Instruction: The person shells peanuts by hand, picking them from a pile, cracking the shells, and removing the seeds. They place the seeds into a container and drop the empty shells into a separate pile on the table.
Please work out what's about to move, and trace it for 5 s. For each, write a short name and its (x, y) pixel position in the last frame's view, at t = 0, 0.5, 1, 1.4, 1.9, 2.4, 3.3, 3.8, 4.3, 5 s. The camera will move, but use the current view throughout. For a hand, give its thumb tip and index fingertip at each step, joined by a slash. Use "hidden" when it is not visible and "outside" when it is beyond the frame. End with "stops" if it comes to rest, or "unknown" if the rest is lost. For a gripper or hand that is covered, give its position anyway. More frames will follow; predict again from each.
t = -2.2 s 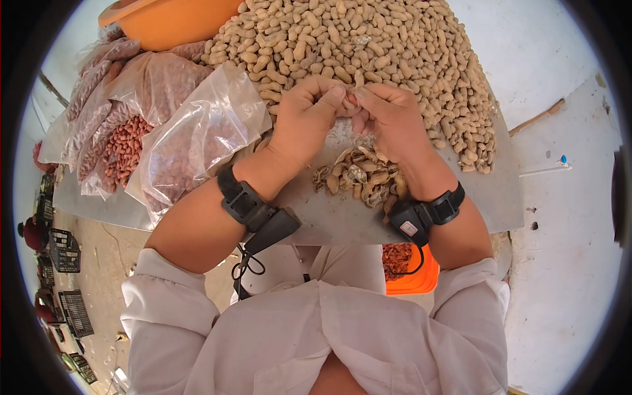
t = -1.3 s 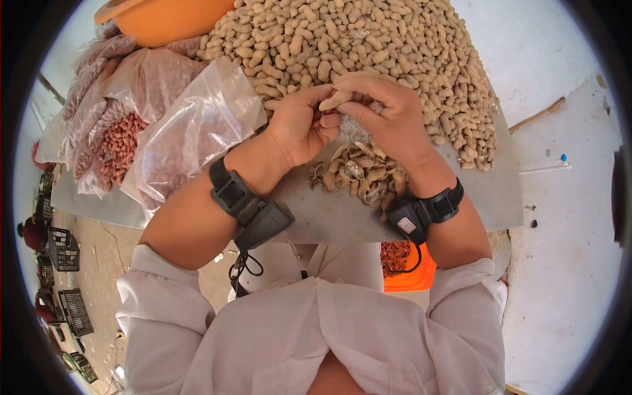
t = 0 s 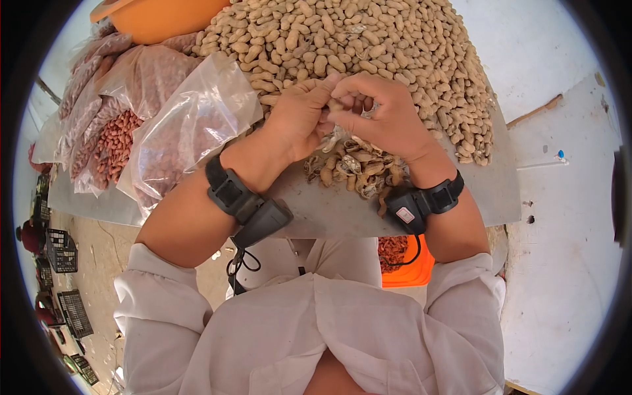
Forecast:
tan peanut pod: (334, 106) (315, 150) stops
tan peanut pod: hidden hidden hidden (369, 87) (358, 83) (342, 81) (345, 77) (334, 89) (343, 78) (342, 120)
left hand: (333, 72)/(337, 89) (309, 65)/(323, 81) (315, 69)/(329, 80) (319, 70)/(333, 82) (346, 87)/(349, 76) (343, 81)/(346, 73) (328, 72)/(339, 70) (315, 74)/(325, 83) (324, 76)/(334, 91) (313, 71)/(330, 76)
right hand: (340, 112)/(341, 102) (371, 90)/(371, 89) (380, 87)/(365, 71) (372, 93)/(363, 79) (370, 83)/(359, 78) (349, 94)/(345, 85) (350, 79)/(341, 79) (343, 96)/(338, 81) (348, 91)/(344, 78) (364, 106)/(354, 95)

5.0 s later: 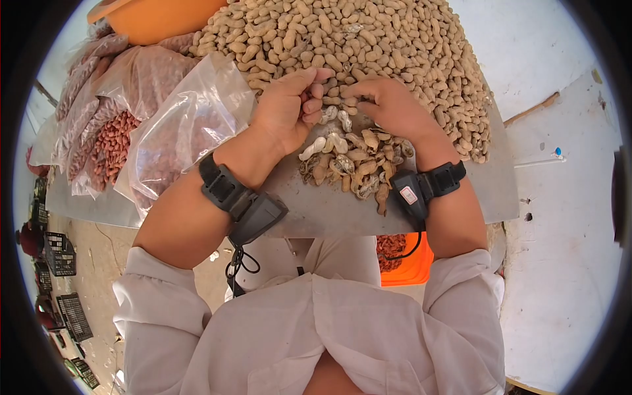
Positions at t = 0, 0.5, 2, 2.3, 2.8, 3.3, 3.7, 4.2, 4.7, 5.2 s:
tan peanut pod: (350, 101) (356, 81) hidden hidden (351, 97) (341, 85) (348, 86) hidden hidden hidden
tan peanut pod: hidden hidden hidden hidden hidden hidden hidden (348, 102) (351, 83) (339, 79)
left hand: (311, 70)/(327, 75) (331, 101)/(340, 102) (349, 112)/(350, 113) (353, 110)/(351, 113) (351, 105)/(346, 102) (329, 80)/(345, 87) (322, 76)/(338, 84) (316, 69)/(328, 75) (337, 85)/(342, 81) (340, 85)/(347, 83)
right hand: (362, 104)/(352, 94) (362, 88)/(352, 74) (339, 86)/(348, 104) (339, 87)/(346, 105) (356, 91)/(340, 97) (348, 93)/(336, 74) (355, 97)/(348, 85) (356, 110)/(360, 106) (360, 84)/(353, 78) (349, 87)/(345, 75)

